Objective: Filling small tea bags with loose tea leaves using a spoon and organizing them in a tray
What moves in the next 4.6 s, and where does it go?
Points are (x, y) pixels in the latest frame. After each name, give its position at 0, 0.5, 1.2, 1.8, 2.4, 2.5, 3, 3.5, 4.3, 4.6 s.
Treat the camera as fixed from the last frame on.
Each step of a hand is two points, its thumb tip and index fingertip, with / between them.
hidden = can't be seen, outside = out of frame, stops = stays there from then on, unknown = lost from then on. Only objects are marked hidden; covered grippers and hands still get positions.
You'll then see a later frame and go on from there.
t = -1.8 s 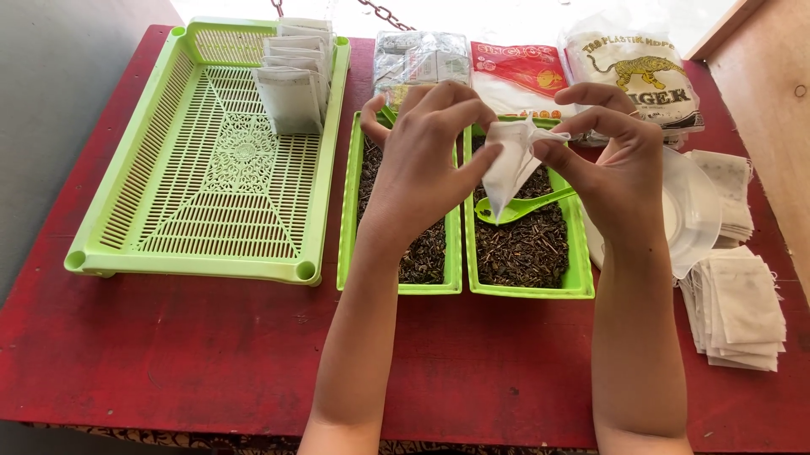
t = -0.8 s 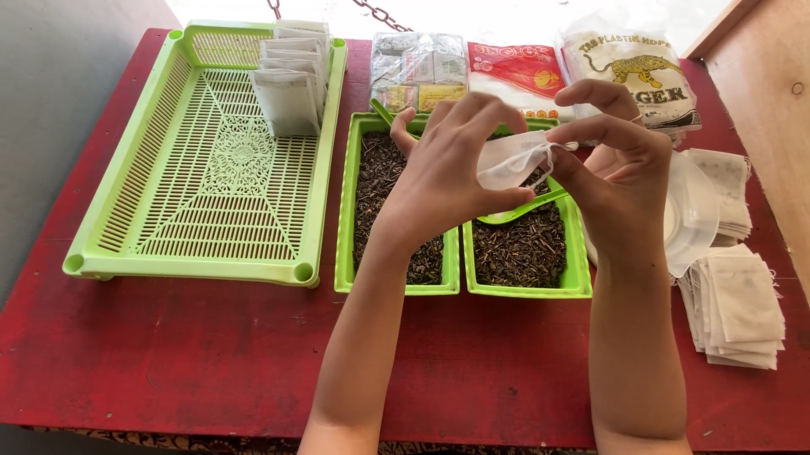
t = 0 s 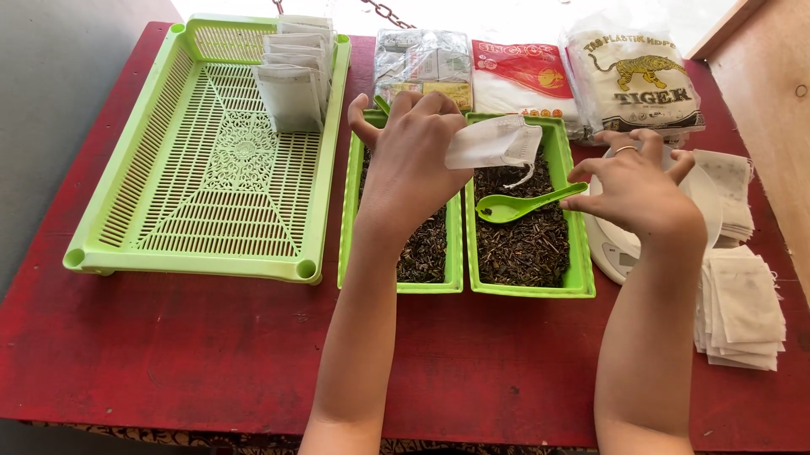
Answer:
white drawstring tea bag: (494, 143) (495, 141) (495, 141) (495, 142) (495, 142) (495, 143) (495, 146) (495, 147) (484, 163) (466, 177)
green plastic spoon: (523, 205) (518, 192) (520, 190) (515, 220) (538, 218) (535, 221) (523, 175) (527, 202) (550, 188) (575, 164)
left hand: (466, 169)/(468, 143) (468, 161)/(467, 140) (472, 160)/(469, 134) (472, 163)/(469, 135) (465, 164)/(469, 136) (466, 164)/(468, 141) (466, 164)/(467, 142) (460, 165)/(469, 144) (445, 182)/(454, 179) (416, 194)/(428, 190)
right hand: (559, 204)/(567, 185) (550, 174)/(560, 164) (529, 188)/(533, 176) (526, 192)/(531, 185) (547, 197)/(546, 195) (544, 198)/(547, 199) (541, 150)/(546, 145) (532, 188)/(535, 185) (577, 149)/(578, 158) (635, 115)/(632, 126)

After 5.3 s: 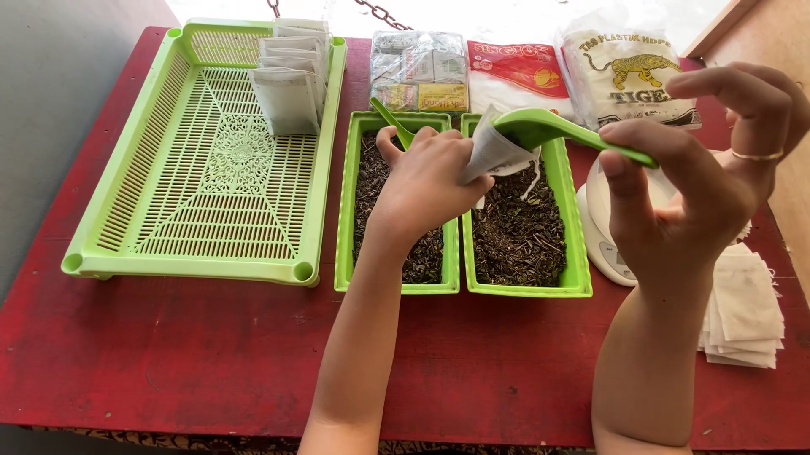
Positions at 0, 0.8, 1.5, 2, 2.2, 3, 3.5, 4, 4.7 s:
white drawstring tea bag: (494, 149) (473, 120) (480, 120) (505, 123) (512, 128) (513, 103) (503, 106) (544, 123) (524, 150)
green plastic spoon: (563, 130) (534, 171) (523, 206) stops
left hand: (489, 178)/(473, 183) (443, 154)/(447, 158) (456, 149)/(454, 156) (512, 177)/(470, 158) (504, 183)/(482, 161) (493, 163)/(477, 150) (506, 160)/(498, 144) (492, 161)/(503, 149) (517, 179)/(505, 173)
right hand: (610, 147)/(608, 136) (552, 145)/(567, 136) (523, 174)/(529, 148) (535, 131)/(541, 139) (558, 120)/(567, 128) (519, 148)/(538, 140) (523, 151)/(531, 131) (533, 147)/(534, 128) (537, 143)/(541, 132)

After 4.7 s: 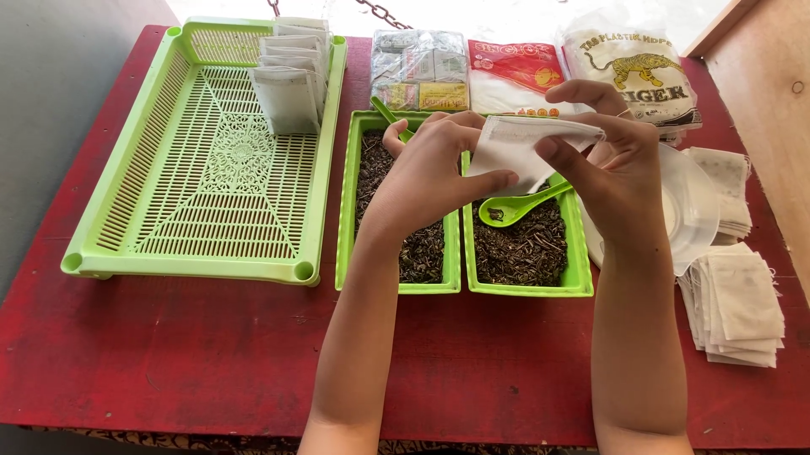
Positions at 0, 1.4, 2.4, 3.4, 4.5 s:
white drawstring tea bag: (525, 149) (495, 147) (685, 127) (663, 162) (661, 154)
left hand: (518, 178)/(505, 172) (469, 138)/(463, 138) (650, 102)/(650, 108) (629, 135)/(636, 146) (579, 132)/(582, 134)
right hand: (538, 143)/(542, 132) (524, 145)/(537, 147) (717, 133)/(728, 132) (692, 166)/(698, 167) (765, 184)/(760, 174)

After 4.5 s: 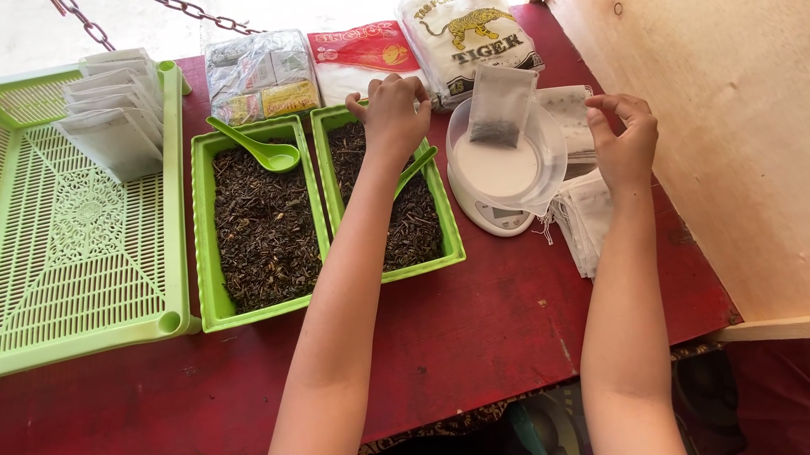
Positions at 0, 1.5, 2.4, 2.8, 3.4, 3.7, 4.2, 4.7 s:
white drawstring tea bag: (501, 106) (507, 89) (165, 129) (89, 162) (120, 163) (112, 160) stops
left hand: (423, 104)/(428, 106) (473, 89)/(470, 87) (126, 136)/(117, 139) (47, 170)/(43, 175) (74, 174)/(64, 160) (64, 164)/(45, 152) (202, 115)/(202, 108) (455, 89)/(453, 91)
right hand: (592, 112)/(586, 104) (537, 83)/(546, 82) (191, 109)/(198, 104) (113, 144)/(121, 141) (148, 148)/(153, 143) (154, 145)/(159, 141) (229, 119)/(229, 116) (486, 82)/(484, 80)

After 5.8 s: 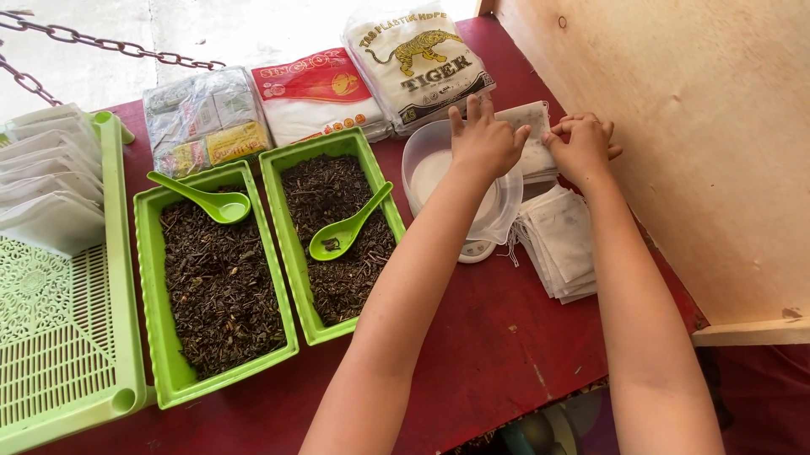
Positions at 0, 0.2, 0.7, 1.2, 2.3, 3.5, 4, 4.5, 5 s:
speckled white drawstring tea bag: (525, 129) (527, 123) (499, 98) (316, 98) (232, 171) (223, 199) (232, 218) (228, 204) (214, 209)
left hand: (527, 129)/(508, 137) (527, 132)/(510, 135) (497, 110)/(471, 100) (285, 99)/(296, 99) (177, 174)/(180, 173) (206, 205)/(167, 176) (199, 196)/(206, 197) (214, 190)/(182, 183) (192, 187)/(176, 190)
right hand: (546, 136)/(549, 138) (557, 127)/(556, 124) (523, 87)/(524, 83) (333, 95)/(335, 91) (262, 156)/(278, 142) (233, 183)/(235, 176) (215, 202)/(228, 194) (213, 189)/(241, 178) (183, 203)/(213, 172)

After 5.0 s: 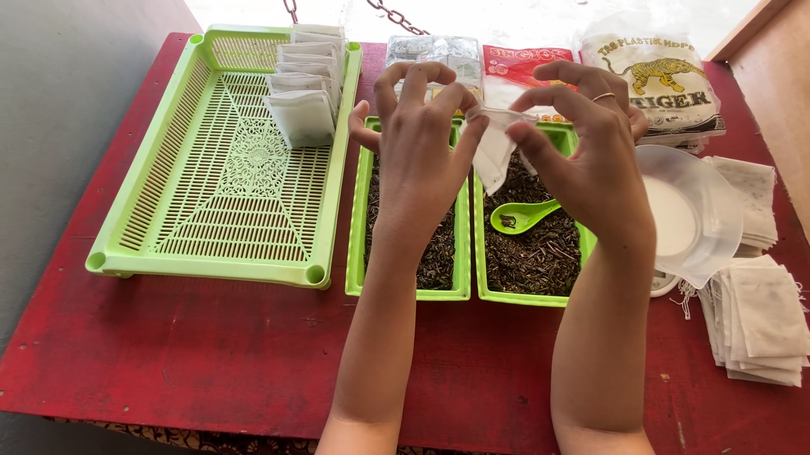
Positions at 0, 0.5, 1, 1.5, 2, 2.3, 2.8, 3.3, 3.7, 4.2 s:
speckled white drawstring tea bag: (496, 147) (502, 139) (503, 157) (502, 148) (496, 164) (487, 164) (514, 137) (500, 144) (490, 140) (475, 150)
left hand: (487, 121)/(475, 119) (495, 137)/(477, 114) (490, 133)/(483, 130) (501, 135)/(483, 136) (498, 126)/(489, 130) (509, 131)/(503, 127) (536, 189)/(505, 125) (532, 188)/(501, 91) (472, 169)/(474, 152) (448, 178)/(455, 162)
right hand: (507, 129)/(514, 115) (514, 129)/(531, 127) (518, 132)/(542, 129) (518, 131)/(528, 103) (514, 138)/(529, 137) (518, 129)/(525, 125) (543, 105)/(552, 105) (533, 127)/(543, 120) (534, 138)/(535, 118) (586, 201)/(579, 189)

